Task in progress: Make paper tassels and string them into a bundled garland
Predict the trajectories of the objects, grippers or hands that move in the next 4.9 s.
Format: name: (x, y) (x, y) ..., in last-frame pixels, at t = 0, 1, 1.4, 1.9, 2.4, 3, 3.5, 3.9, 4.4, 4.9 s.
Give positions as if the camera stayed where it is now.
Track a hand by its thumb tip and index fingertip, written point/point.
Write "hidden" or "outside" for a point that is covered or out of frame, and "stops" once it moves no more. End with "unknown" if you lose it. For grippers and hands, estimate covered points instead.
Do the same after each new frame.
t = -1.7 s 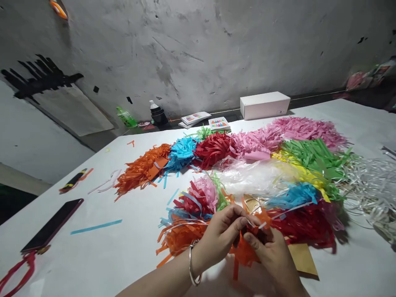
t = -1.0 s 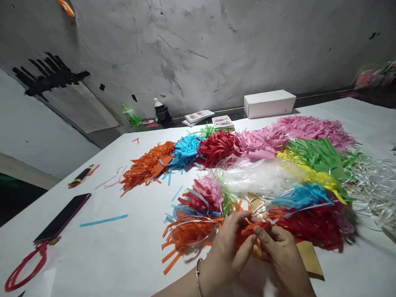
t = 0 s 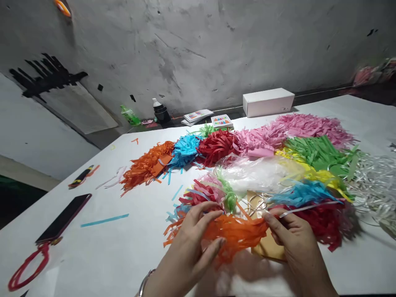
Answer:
orange paper tassel: (235, 233) (233, 235) (255, 236) (253, 261) (257, 267) (252, 268) (254, 243) (251, 246) (247, 242) (247, 249)
thin white ribbon: (303, 209) (302, 205) (301, 205) (296, 204) (296, 207) (296, 206) (301, 206) (298, 199) (298, 201) (300, 208)
left hand: (217, 241)/(226, 219) (218, 245)/(224, 215) (257, 242)/(264, 231) (259, 235)/(259, 253) (260, 236)/(260, 252) (256, 229)/(255, 245) (259, 244)/(257, 265) (251, 248)/(246, 266) (241, 248)/(237, 272) (244, 247)/(240, 267)
right hand: (264, 215)/(264, 222) (263, 212)/(263, 220) (258, 218)/(258, 228) (256, 231)/(256, 239) (257, 233)/(257, 239) (273, 226)/(264, 230) (268, 222)/(271, 231) (275, 217)/(274, 221) (275, 219)/(274, 222) (263, 256)/(248, 245)

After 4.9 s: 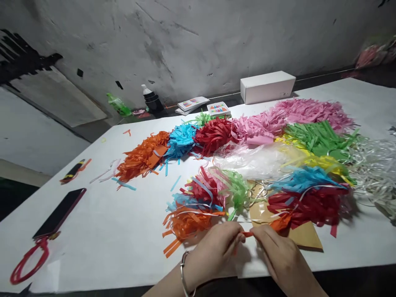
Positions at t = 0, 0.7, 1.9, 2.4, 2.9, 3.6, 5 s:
orange paper tassel: (248, 234) (248, 219) (260, 198) (260, 196) (258, 194) (257, 197) (251, 191)
clear plastic bag: (260, 163) (260, 163) (260, 155) (269, 187) (265, 189) (266, 188) (268, 180)
left hand: (245, 233)/(242, 251) (251, 220)/(260, 227) (257, 193)/(257, 206) (249, 202)/(254, 201) (251, 197)/(256, 193) (251, 201)/(255, 194) (249, 190)/(254, 189)
right hand: (264, 240)/(249, 231) (261, 236)/(255, 233) (260, 157)/(253, 155) (281, 190)/(276, 189) (282, 182)/(277, 177) (277, 175)/(273, 176) (264, 182)/(260, 186)

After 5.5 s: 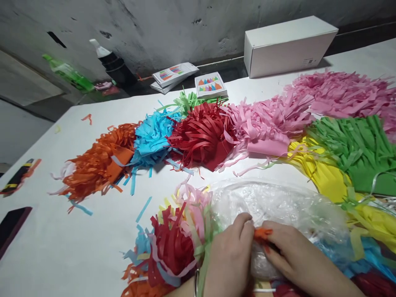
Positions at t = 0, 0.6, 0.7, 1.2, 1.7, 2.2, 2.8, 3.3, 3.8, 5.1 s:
orange paper tassel: (260, 236) (246, 243) (246, 242) (250, 242) (250, 243) (249, 243) (260, 268) (251, 263) (251, 270) (256, 255)
clear plastic bag: (275, 221) (271, 226) (272, 228) (268, 228) (267, 229) (269, 228) (274, 222) stops
left hand: (246, 243)/(255, 237) (227, 258)/(240, 253) (226, 258)/(240, 252) (227, 257)/(243, 253) (231, 256)/(245, 250) (232, 253)/(245, 248) unknown
right hand: (265, 239)/(255, 243) (291, 196)/(289, 180) (301, 192)/(297, 180) (307, 209)/(297, 195) (286, 220)/(276, 211) (310, 215)/(296, 211) (245, 279)/(237, 260) (250, 266)/(241, 251) (258, 272)/(248, 264) (265, 250)/(262, 257)

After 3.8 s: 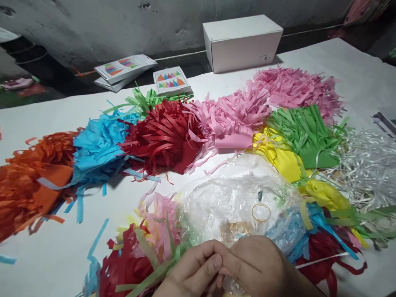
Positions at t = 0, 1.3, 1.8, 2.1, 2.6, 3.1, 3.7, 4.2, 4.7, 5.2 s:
orange paper tassel: (222, 270) (227, 253) (223, 262) (223, 266) outside (217, 249) (196, 260) (197, 276) (199, 276) (202, 273)
clear plastic bag: (241, 210) (241, 210) (241, 210) (241, 210) (241, 210) (241, 210) (239, 230) (244, 236) (243, 240) (241, 236)
left hand: (224, 254)/(226, 269) (223, 254)/(221, 265) (224, 254)/(225, 265) (224, 262)/(228, 289) (226, 266)/(225, 272) (202, 263)/(215, 257) (178, 278)/(194, 266) (179, 289)/(197, 279) (183, 284)/(199, 276) (184, 285)/(201, 275)
right hand: (225, 271)/(220, 264) (234, 245)/(233, 252) (226, 258)/(226, 273) (225, 265)/(223, 276) (228, 261)/(220, 267) (204, 296)/outside (233, 244)/(222, 234) (230, 256)/(226, 259) (229, 253)/(221, 250) (215, 245)/(215, 250)

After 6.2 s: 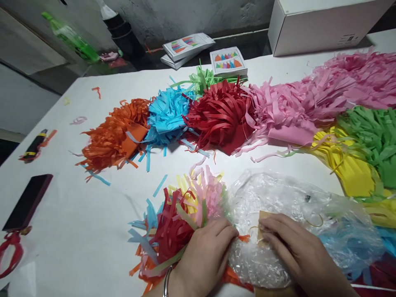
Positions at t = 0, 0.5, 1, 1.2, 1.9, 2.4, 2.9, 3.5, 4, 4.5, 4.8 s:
orange paper tassel: (243, 238) (242, 238) (243, 238) (243, 237) (243, 236) (242, 233) (240, 254) (238, 248) (253, 247) (245, 240) (242, 238)
left hand: (228, 241)/(241, 241) (230, 239)/(241, 242) (229, 238)/(240, 241) (229, 240)/(241, 242) (230, 239)/(241, 240) (232, 237)/(243, 237) (244, 254)/(250, 263) (245, 247)/(249, 257) (246, 248)/(251, 254) (237, 241)/(244, 244) (238, 238)/(244, 245)
right hand: (270, 233)/(258, 225) (275, 203)/(261, 191) (269, 209)/(259, 205) (276, 206)/(266, 199) (274, 204)/(267, 202) (273, 210)/(266, 210) (263, 246)/(261, 253) (266, 250)/(261, 257) (277, 221)/(265, 205) (282, 199)/(266, 184) (280, 203)/(262, 195)

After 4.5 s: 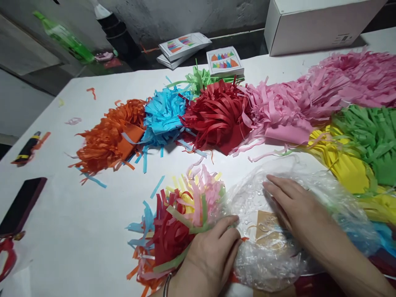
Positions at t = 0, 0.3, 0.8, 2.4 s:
right hand: (279, 198)/(263, 183) (277, 202)/(259, 195) (274, 195)/(258, 184) (273, 205)/(270, 209)

